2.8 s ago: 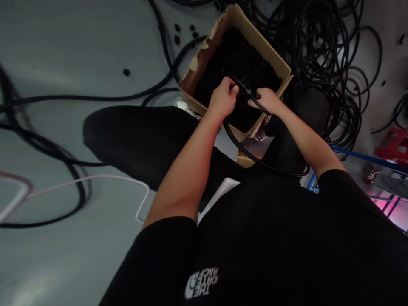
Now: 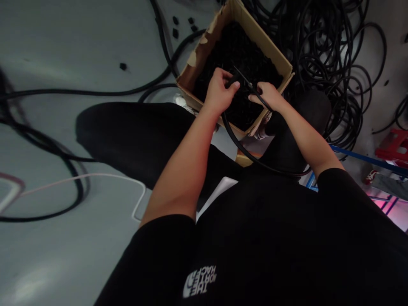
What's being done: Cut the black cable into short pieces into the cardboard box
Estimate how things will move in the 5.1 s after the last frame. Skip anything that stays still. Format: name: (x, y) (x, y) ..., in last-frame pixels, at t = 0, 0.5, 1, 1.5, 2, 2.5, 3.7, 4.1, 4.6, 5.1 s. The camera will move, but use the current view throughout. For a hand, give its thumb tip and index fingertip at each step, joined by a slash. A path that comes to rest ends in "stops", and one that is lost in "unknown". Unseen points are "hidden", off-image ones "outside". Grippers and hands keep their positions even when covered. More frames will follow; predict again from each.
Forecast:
black-handled scissors: (251, 86) (253, 86) (253, 89) (258, 91) (253, 93) (253, 91) (259, 90) (253, 93) (254, 90) (255, 97)
right hand: (245, 97)/(251, 94) (252, 96)/(256, 88) (252, 100)/(254, 93) (248, 102)/(256, 99) (243, 104)/(252, 102) (243, 104)/(254, 100) (245, 101)/(257, 98) (240, 103)/(252, 100) (241, 95)/(256, 99) (243, 108)/(255, 103)

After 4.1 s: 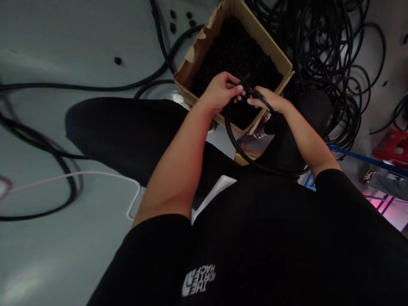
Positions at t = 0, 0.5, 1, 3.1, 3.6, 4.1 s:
black-handled scissors: (252, 91) (253, 88) (254, 96) (299, 177) (285, 153) (279, 130)
long black cable: (230, 133) (228, 134) (224, 132) (162, 110) (231, 169) (233, 141)
left hand: (249, 85)/(238, 81) (251, 86)/(241, 84) (235, 76)/(235, 85) (105, 11)/(120, 51) (253, 130)/(244, 134) (248, 81)/(244, 92)
right hand: (239, 102)/(251, 98) (240, 93)/(255, 98) (242, 107)/(255, 102) (295, 191)/(290, 177) (275, 163)/(275, 158) (263, 140)/(269, 137)

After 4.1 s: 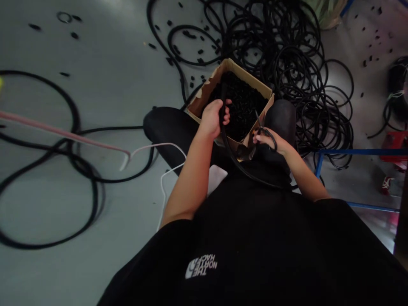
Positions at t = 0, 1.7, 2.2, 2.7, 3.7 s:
black-handled scissors: (261, 128) (241, 135) (240, 135) (235, 131) (240, 133)
long black cable: (225, 143) (222, 163) (222, 155) (221, 153) hidden
left hand: (230, 94)/(230, 104) (233, 130)/(230, 129) (237, 131)/(234, 133) (232, 127)/(228, 128) unknown
right hand: (249, 138)/(256, 137) (237, 143)/(243, 141) (236, 141)/(239, 135) (230, 138)/(234, 131) (239, 140)/(238, 135)

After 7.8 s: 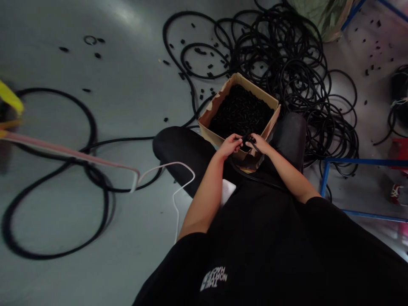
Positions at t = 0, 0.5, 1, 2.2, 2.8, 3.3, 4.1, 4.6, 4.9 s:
black-handled scissors: (249, 139) (248, 141) (249, 139) (247, 158) (240, 161) (243, 153) (248, 141) (248, 138) (248, 137)
long black cable: (233, 166) (231, 164) (231, 162) (225, 146) (221, 144) (221, 145) (231, 163) stops
left hand: (245, 140)/(241, 139) (243, 139)/(239, 138) (243, 138)/(239, 139) (216, 118)/(217, 123) (212, 123)/(213, 124) (211, 122)/(209, 124) (240, 130)/(237, 133) (244, 134)/(236, 135) (245, 136)/(238, 137)
right hand: (245, 143)/(245, 140) (247, 146)/(245, 142) (249, 146)/(244, 139) (245, 164)/(246, 165) (234, 169)/(237, 169) unknown

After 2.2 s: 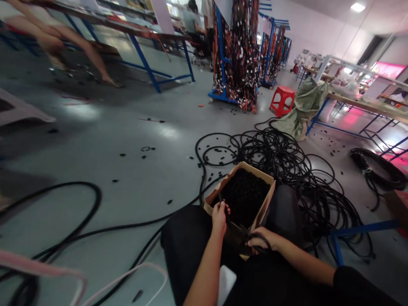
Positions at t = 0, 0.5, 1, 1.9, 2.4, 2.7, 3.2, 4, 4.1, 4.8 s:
black-handled scissors: (250, 237) (243, 241) (246, 230) (250, 215) stops
long black cable: (228, 224) (224, 222) (225, 224) (232, 246) (233, 247) (232, 250) (231, 250) (231, 252) (231, 252) (233, 246)
left hand: (225, 197)/(224, 201) (222, 201)/(220, 203) (221, 200)/(217, 203) (245, 204)/(241, 208) (247, 209)/(240, 212) (248, 211)/(241, 213) (249, 207)/(240, 213) (248, 211)/(241, 215) (246, 209)/(240, 215) (248, 208)/(238, 211)
right hand: (247, 245)/(248, 246) (236, 254)/(239, 253) unknown

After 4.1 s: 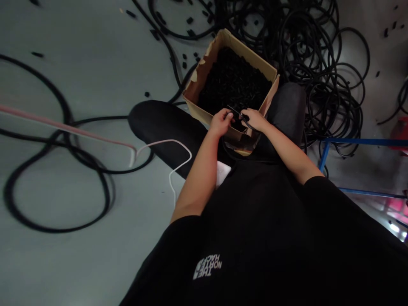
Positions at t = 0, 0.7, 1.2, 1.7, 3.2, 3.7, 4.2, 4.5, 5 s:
long black cable: (225, 147) (227, 143) (227, 145) (226, 143) (228, 144) stops
left hand: (236, 111)/(231, 116) (238, 110)/(228, 112) (238, 110)/(231, 113) (233, 108)/(228, 112) (238, 108)/(231, 113) (239, 117)/(232, 116) (241, 114)/(229, 113) (243, 118)/(232, 115) (239, 109)/(228, 112)

